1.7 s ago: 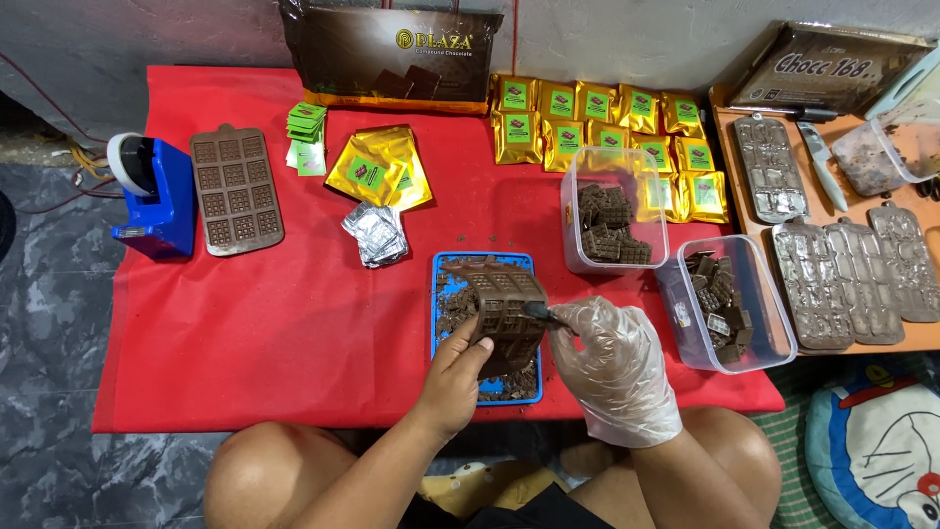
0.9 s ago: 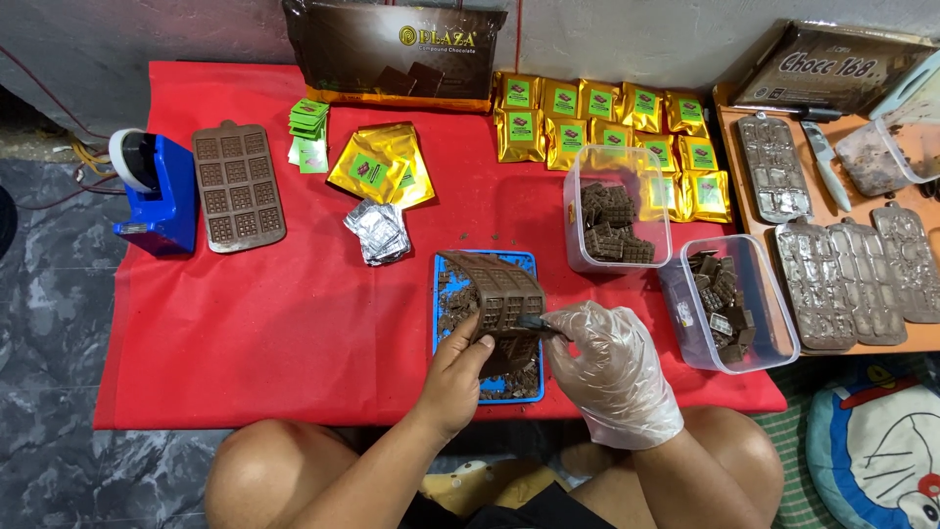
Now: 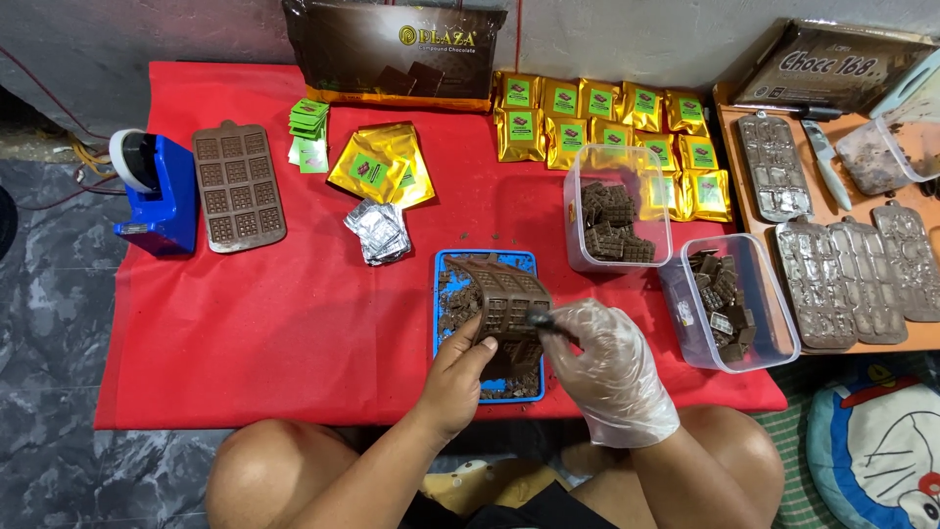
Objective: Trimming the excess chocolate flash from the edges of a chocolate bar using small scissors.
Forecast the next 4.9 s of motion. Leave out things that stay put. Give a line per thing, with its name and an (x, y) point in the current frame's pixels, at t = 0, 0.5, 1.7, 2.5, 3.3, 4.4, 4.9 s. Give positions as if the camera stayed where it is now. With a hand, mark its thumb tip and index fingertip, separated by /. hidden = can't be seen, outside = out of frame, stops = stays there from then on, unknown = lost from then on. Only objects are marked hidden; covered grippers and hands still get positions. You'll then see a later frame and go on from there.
brown silicone chocolate mold: (510, 306) (513, 325) (494, 321) (493, 324) (493, 320) (488, 309) (487, 314)
small black-handled scissors: (540, 319) (574, 297) (562, 313) (537, 344) (552, 329) (546, 325) (544, 326)
left hand: (494, 343)/(510, 308) (493, 371)/(510, 321) (482, 360)/(493, 329) (479, 355)/(492, 329) (486, 358)/(507, 333) (491, 353)/(520, 327) (490, 354)/(519, 325)
right hand: (546, 325)/(544, 318) (557, 314)/(550, 304) (581, 314)/(569, 312) (564, 337)/(546, 333) (568, 343)/(554, 344) (568, 332)/(559, 337) (570, 324)/(561, 331)

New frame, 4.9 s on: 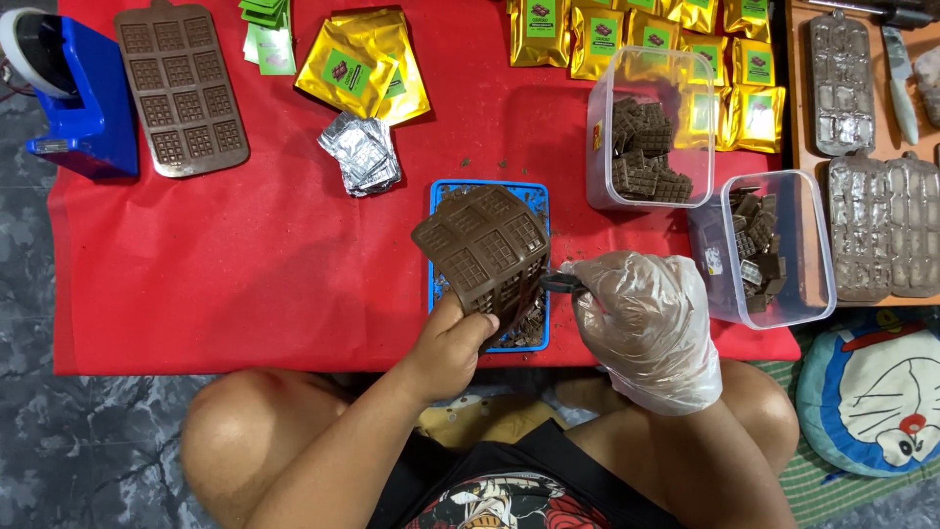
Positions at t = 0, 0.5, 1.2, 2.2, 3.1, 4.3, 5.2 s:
brown silicone chocolate mold: (492, 264) (491, 263) (487, 259) (489, 261) (502, 288) (490, 269) (486, 265)
small black-handled scissors: (560, 282) (564, 284) (578, 270) (559, 290) (593, 294) (564, 281) (583, 275)
left hand: (494, 312)/(530, 278) (490, 313)/(524, 280) (488, 314)/(517, 268) (491, 313)/(526, 274) (473, 319)/(494, 289) (486, 309)/(497, 265) (480, 315)/(486, 267)
right hand: (591, 281)/(580, 289) (588, 284)/(570, 278) (599, 277)/(585, 267) (567, 284)/(560, 286) (570, 295)/(575, 284) (564, 278)/(564, 276) (580, 273)/(584, 270)

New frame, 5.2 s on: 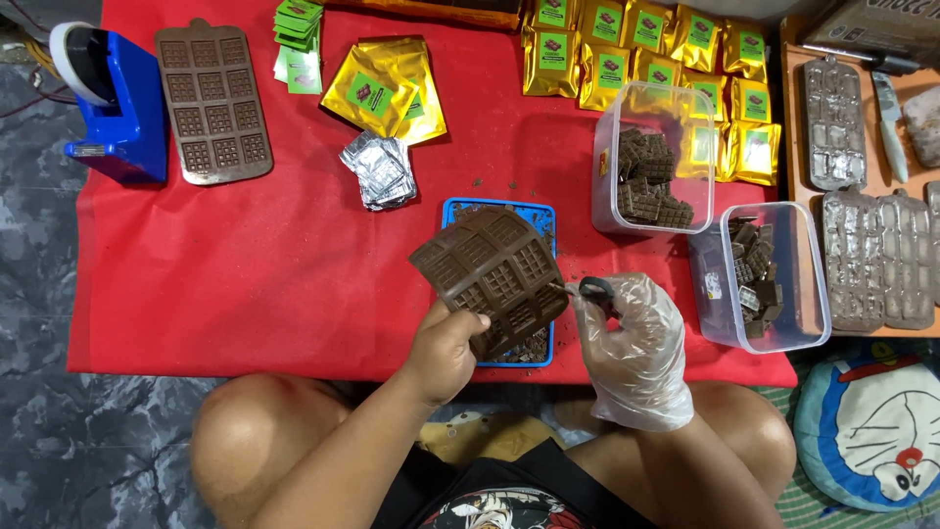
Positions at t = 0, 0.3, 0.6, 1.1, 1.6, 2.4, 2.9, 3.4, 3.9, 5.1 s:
brown silicone chocolate mold: (496, 279) (500, 283) (500, 286) (502, 292) (508, 298) (527, 274) (525, 274) (527, 272) (527, 271) (509, 271)
small black-handled scissors: (590, 291) (570, 299) (572, 298) (551, 315) (583, 290) (556, 312) (562, 315) (574, 300) (566, 305) (562, 273)
left hand: (489, 328)/(496, 282) (488, 332)/(509, 290) (488, 330)/(507, 285) (494, 345)/(514, 301) (505, 329)/(526, 294) (515, 305)/(519, 337) (508, 315)/(522, 335) (514, 317)/(533, 325) (510, 318)/(532, 318) (488, 298)/(507, 309)
right hand: (588, 289)/(592, 286) (570, 293)/(568, 295) (572, 294)/(571, 296) (554, 310)/(550, 309) (553, 303)/(566, 290) (569, 312)/(559, 302) (576, 314)/(562, 308) (566, 304)/(567, 297) (560, 309)/(569, 302) (571, 266)/(569, 266)

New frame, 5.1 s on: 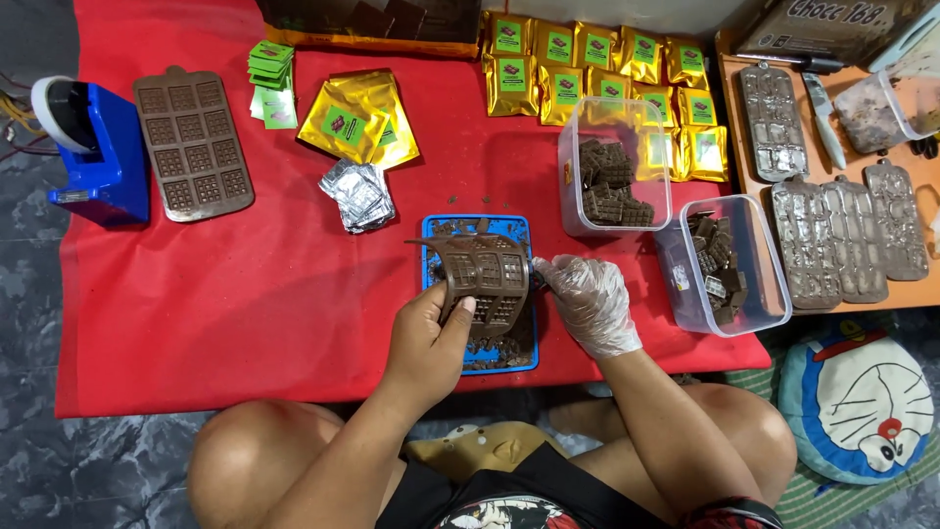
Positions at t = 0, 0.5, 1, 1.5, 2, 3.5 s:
brown silicone chocolate mold: (485, 276) (483, 280) (494, 277) (526, 292) stops
small black-handled scissors: (538, 278) (542, 284) (599, 282) (537, 316) stops
left hand: (467, 304)/(485, 312) (465, 294)/(483, 274) (490, 316)/(505, 281) (515, 331)/(536, 310) stops
right hand: (545, 270)/(544, 270) (549, 271)/(553, 274) (572, 280)/(584, 280) (544, 317)/(540, 311) (541, 312)/(533, 308) (541, 317)/(532, 306)

